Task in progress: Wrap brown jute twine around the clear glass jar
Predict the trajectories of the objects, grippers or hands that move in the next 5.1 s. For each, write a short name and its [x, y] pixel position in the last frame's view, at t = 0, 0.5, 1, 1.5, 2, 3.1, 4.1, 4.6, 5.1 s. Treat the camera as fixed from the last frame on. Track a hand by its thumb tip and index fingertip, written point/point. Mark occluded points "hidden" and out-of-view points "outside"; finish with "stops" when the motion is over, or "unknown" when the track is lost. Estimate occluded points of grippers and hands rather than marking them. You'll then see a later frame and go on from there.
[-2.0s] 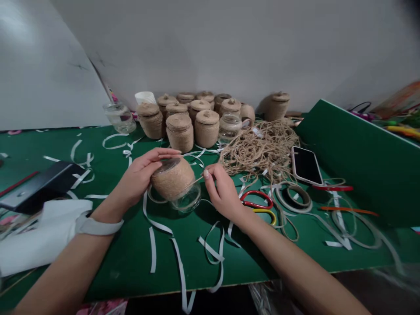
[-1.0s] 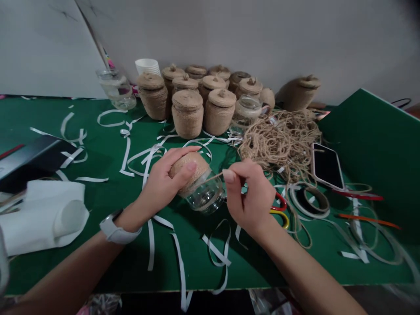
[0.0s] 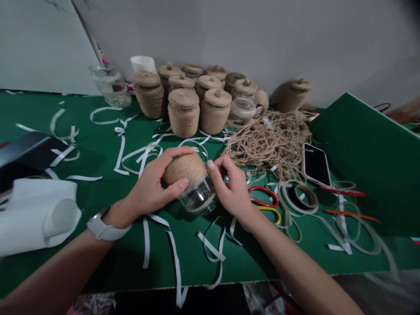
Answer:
glass jar partly wrapped in twine: [191, 182] [189, 185] [192, 185] [187, 190] [187, 191] [195, 183] [195, 188] [193, 188] [192, 189]
brown jute twine strand: [207, 174] [207, 178] [210, 181] [208, 182] [206, 184] [209, 178] stops
left hand: [191, 178]/[196, 151] [190, 178]/[200, 157] [196, 178]/[199, 155] [193, 171]/[193, 158] [189, 172]/[190, 160] [206, 183]/[204, 151] [198, 178]/[201, 155] [200, 179]/[199, 158] [197, 179]/[198, 161]
right hand: [209, 164]/[214, 176] [209, 170]/[215, 184] [210, 171]/[214, 184] [212, 168]/[219, 185] [206, 169]/[211, 184] [208, 167]/[212, 177] [209, 167]/[217, 180] [206, 167]/[214, 178] [210, 171]/[217, 180]

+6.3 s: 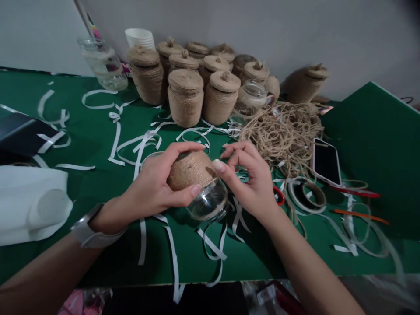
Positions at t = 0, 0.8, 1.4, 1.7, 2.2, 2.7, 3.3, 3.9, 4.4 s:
glass jar partly wrapped in twine: [199, 184] [196, 187] [191, 189] [195, 183] [185, 189] [186, 186] [184, 190] [186, 188] [186, 187]
brown jute twine strand: [217, 176] [219, 177] [212, 174] [213, 169] [193, 170] [196, 167] [195, 171] [197, 171] [200, 170]
thin white tape roll: [156, 169] hidden hidden [152, 168] [121, 151] stops
left hand: [201, 186]/[206, 148] [201, 183]/[205, 159] [185, 149]/[190, 161] [160, 136]/[188, 144] [186, 177]/[194, 141] [188, 170]/[195, 144] [185, 174]/[184, 141] [182, 173]/[189, 154] [178, 162]/[187, 153]
right hand: [213, 165]/[228, 178] [222, 153]/[211, 170] [210, 150]/[207, 170] [206, 140]/[214, 165] [186, 143]/[188, 163] [187, 147]/[192, 162] [185, 147]/[202, 166] [189, 146]/[207, 165] [194, 144]/[205, 166]

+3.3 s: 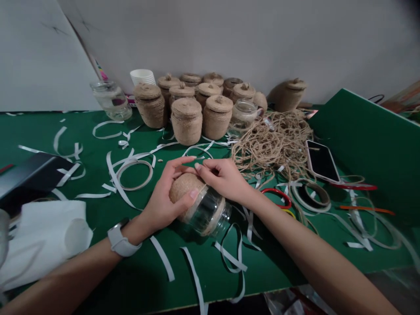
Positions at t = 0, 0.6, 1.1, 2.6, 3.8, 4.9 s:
glass jar partly wrapped in twine: [200, 205] [201, 202] [201, 202] [199, 188] [195, 183] [192, 194]
brown jute twine strand: [207, 186] [209, 186] [211, 184] [211, 174] [209, 172] hidden
left hand: [199, 190]/[195, 160] [197, 189]/[198, 170] [193, 180]/[197, 170] [201, 137]/[209, 156] [194, 134]/[208, 160] [211, 143]/[203, 163]
right hand: [196, 165]/[212, 180] [199, 164]/[217, 179] [203, 162]/[215, 179] [211, 169]/[218, 159] [210, 160]/[209, 157] [204, 168]/[205, 158]

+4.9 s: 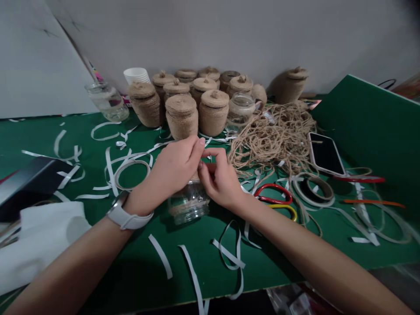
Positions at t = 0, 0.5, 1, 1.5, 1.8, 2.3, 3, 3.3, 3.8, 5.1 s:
glass jar partly wrapped in twine: [188, 192] [195, 181] [199, 184] [198, 186] [199, 178] [197, 179] [199, 188] stops
brown jute twine strand: hidden [210, 166] [210, 169] [212, 168] [216, 160] [213, 165] [208, 171] [212, 168] stops
left hand: [205, 140]/[199, 161] [197, 132]/[206, 157] [201, 147]/[204, 155] [205, 141]/[209, 160] [196, 136]/[208, 151] [196, 134]/[206, 155] [204, 138]/[202, 166] [196, 139]/[207, 161] [190, 143]/[202, 160] [197, 136]/[207, 162]
right hand: [200, 165]/[200, 156] [213, 150]/[212, 145] [210, 155]/[208, 148] [212, 150]/[211, 144] [220, 144]/[221, 139] [217, 153]/[215, 144] [210, 153]/[207, 145] [214, 149]/[211, 143] [213, 154]/[209, 145] [212, 148]/[212, 141]

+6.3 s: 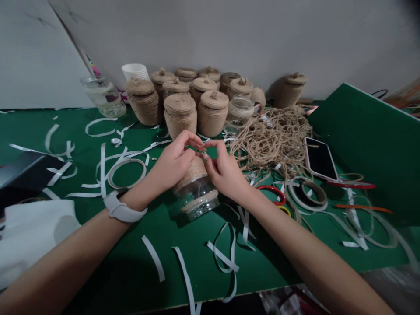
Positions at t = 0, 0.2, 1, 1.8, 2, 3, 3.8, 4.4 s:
brown jute twine strand: [207, 173] [206, 172] [209, 171] [213, 166] [211, 167] [208, 172] [214, 170] [212, 170]
left hand: [196, 151]/[200, 146] [200, 146]/[197, 152] [192, 154]/[200, 153] [199, 138]/[203, 155] [202, 149]/[200, 154] [207, 133]/[208, 153] [198, 154]/[205, 158] [207, 148]/[207, 162]
right hand: [205, 157]/[203, 149] [206, 155]/[202, 146] [208, 157]/[205, 148] [219, 149]/[217, 141] [215, 153]/[213, 145] [206, 152]/[203, 147] [219, 155]/[213, 147] [213, 154]/[209, 146]

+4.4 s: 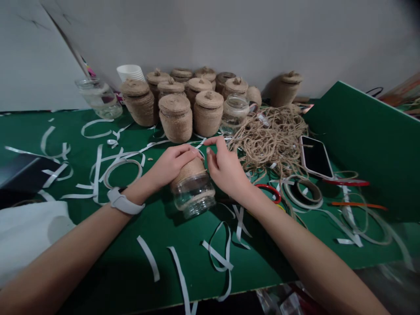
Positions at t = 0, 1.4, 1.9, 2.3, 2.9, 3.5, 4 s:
glass jar partly wrapped in twine: [192, 187] [196, 179] [193, 180] [193, 182] [189, 185] stops
brown jute twine strand: [207, 170] [211, 161] [208, 166] [206, 168] [205, 166] [203, 166] [204, 169]
left hand: [201, 148]/[202, 162] [198, 148]/[202, 155] [190, 152]/[200, 157] [198, 146]/[201, 161] [195, 150]/[198, 162] stops
right hand: [208, 154]/[204, 146] [214, 145]/[212, 138] [208, 150]/[207, 143] [206, 152]/[205, 145] [201, 154]/[201, 145] [200, 161]/[200, 150] [197, 171]/[205, 170]

